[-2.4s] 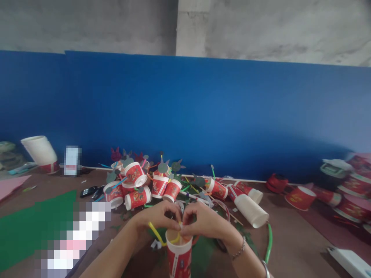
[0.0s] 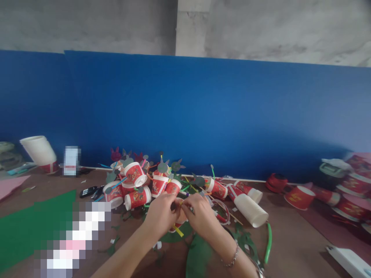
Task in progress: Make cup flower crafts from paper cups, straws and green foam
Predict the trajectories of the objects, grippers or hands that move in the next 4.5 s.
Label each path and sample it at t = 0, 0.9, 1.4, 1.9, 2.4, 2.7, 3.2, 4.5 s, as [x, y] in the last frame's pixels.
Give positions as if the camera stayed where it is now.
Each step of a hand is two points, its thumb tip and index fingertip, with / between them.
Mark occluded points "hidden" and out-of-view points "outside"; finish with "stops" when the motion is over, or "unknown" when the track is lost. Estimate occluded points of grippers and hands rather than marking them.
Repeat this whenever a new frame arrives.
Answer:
red paper cup with yellow and orange straws: [179, 220] [182, 219] [181, 220] [182, 230] [182, 227] [183, 230] [182, 233] [184, 241]
dark green round foam cutout: hidden hidden hidden [183, 199] [186, 201] [188, 194] [184, 203] [184, 210]
left hand: [176, 204]/[176, 209] [177, 204]/[180, 208] [181, 205]/[179, 207] [181, 213]/[181, 213] [185, 213]/[185, 201] [185, 212]/[184, 209] [184, 216]/[188, 210] [183, 224]/[191, 217]
right hand: [184, 205]/[183, 210] [186, 205]/[184, 213] [196, 197]/[194, 204] [184, 202]/[185, 211] [192, 200]/[194, 206] [194, 196]/[195, 197] [190, 208]/[191, 207] [192, 214]/[192, 212]

